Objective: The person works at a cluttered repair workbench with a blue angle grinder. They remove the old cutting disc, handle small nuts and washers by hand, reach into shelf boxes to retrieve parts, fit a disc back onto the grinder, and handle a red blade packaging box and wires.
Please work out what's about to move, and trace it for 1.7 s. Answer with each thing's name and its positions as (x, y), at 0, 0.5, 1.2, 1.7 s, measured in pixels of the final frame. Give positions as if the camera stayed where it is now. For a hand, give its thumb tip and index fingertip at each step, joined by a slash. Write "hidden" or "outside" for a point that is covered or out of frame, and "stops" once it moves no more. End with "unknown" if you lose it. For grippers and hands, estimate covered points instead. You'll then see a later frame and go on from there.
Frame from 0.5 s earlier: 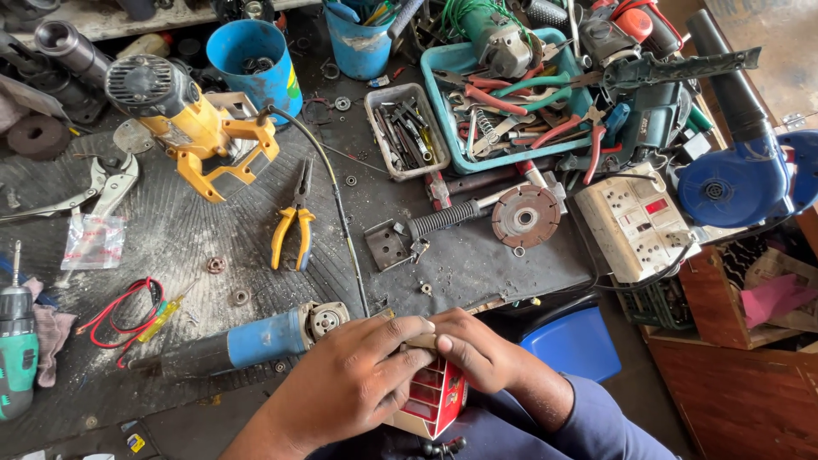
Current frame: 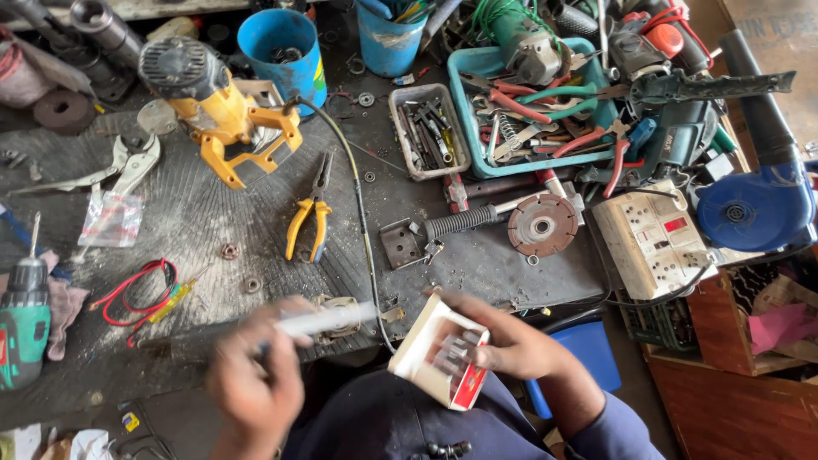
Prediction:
white paper slip: (326, 319) (277, 278) stops
left hand: (292, 327)/(286, 318) (405, 339)/(409, 306) (434, 345)/(434, 320) (427, 355)/(432, 321)
right hand: (478, 351)/(441, 289) (458, 335)/(448, 317) (474, 333)/(475, 305) (467, 355)/(450, 327)

